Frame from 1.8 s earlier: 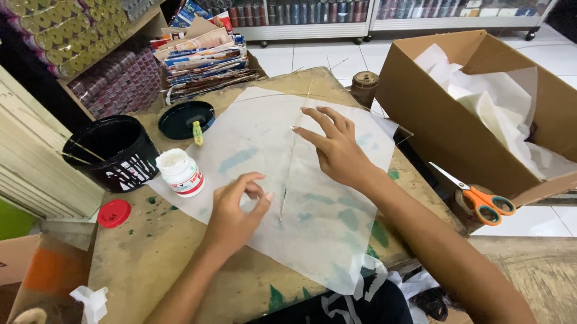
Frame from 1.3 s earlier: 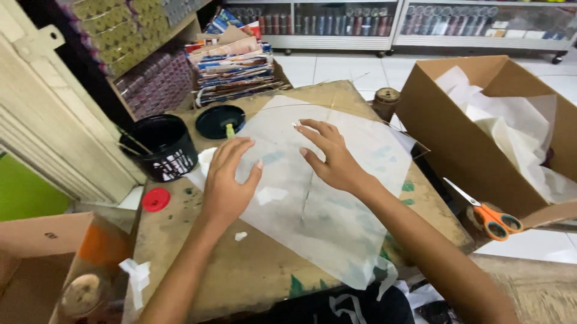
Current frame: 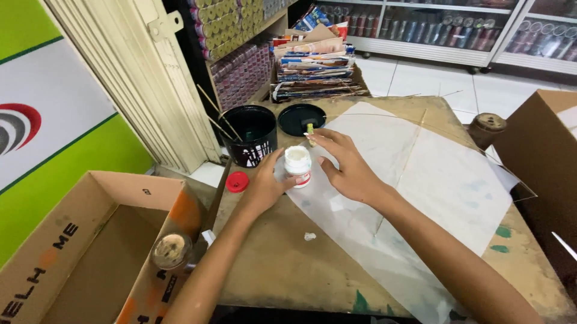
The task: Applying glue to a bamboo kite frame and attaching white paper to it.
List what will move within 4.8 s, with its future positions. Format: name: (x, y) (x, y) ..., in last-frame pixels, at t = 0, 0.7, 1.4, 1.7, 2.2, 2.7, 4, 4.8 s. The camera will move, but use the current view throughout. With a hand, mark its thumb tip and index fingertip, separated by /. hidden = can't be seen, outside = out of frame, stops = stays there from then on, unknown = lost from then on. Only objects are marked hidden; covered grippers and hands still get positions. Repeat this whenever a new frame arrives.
white glue jar with red label: (298, 167) (317, 150) (345, 163) (347, 167) (344, 164) (350, 169) (356, 173) (357, 171)
left hand: (301, 181)/(280, 150) (325, 164)/(305, 136) (346, 179)/(339, 148) (348, 182)/(343, 152) (342, 180)/(340, 150) (346, 181)/(353, 158) (348, 181)/(359, 163) (350, 180)/(359, 160)
right hand: (322, 158)/(308, 135) (377, 152)/(368, 129) (383, 173)/(374, 157) (379, 175)/(370, 161) (383, 180)/(375, 162) (371, 207)/(362, 180) (366, 209)/(354, 187) (366, 205)/(356, 177)

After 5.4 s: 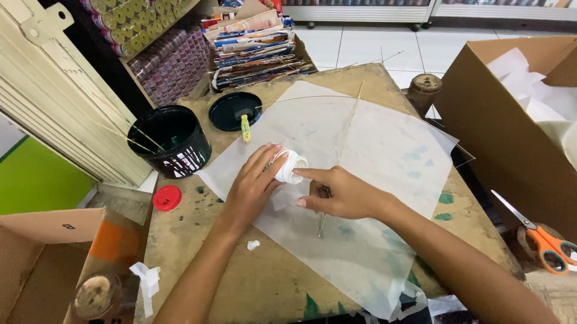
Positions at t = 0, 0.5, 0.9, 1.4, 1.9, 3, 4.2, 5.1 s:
white glue jar with red label: (288, 167) (284, 163) (286, 164) (265, 157) stops
left hand: (285, 178)/(289, 153) (284, 177)/(279, 148) (284, 178)/(283, 150) (282, 169)/(255, 142) (240, 151)/(233, 133) (321, 151)/(319, 161) (335, 170)/(330, 151) (335, 170)/(336, 159)
right hand: (302, 201)/(288, 172) (303, 195)/(291, 165) (304, 197)/(290, 171) (314, 171)/(304, 143) (332, 148)/(325, 122) (359, 155)/(347, 138) (360, 170)/(342, 154) (362, 164)/(349, 140)

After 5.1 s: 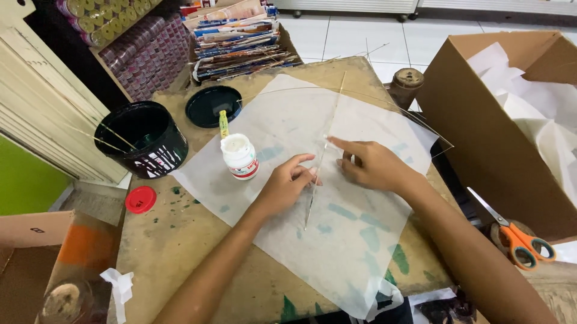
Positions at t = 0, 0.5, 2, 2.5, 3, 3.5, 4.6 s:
thin bamboo kite frame: (325, 144) (324, 144) (321, 148) (321, 147) (321, 148) (330, 170) (322, 162)
left hand: (315, 170)/(316, 157) (314, 172)/(316, 160) (309, 177)/(318, 171) (308, 179)/(316, 172) (312, 172)/(320, 165) (321, 202)/(327, 195) (317, 187)/(323, 178)
right hand: (342, 163)/(330, 138) (344, 158)/(329, 137) (345, 170)/(321, 154) (358, 132)/(337, 114) (364, 153)/(343, 134) (363, 180)/(334, 168) (346, 172)/(321, 146)

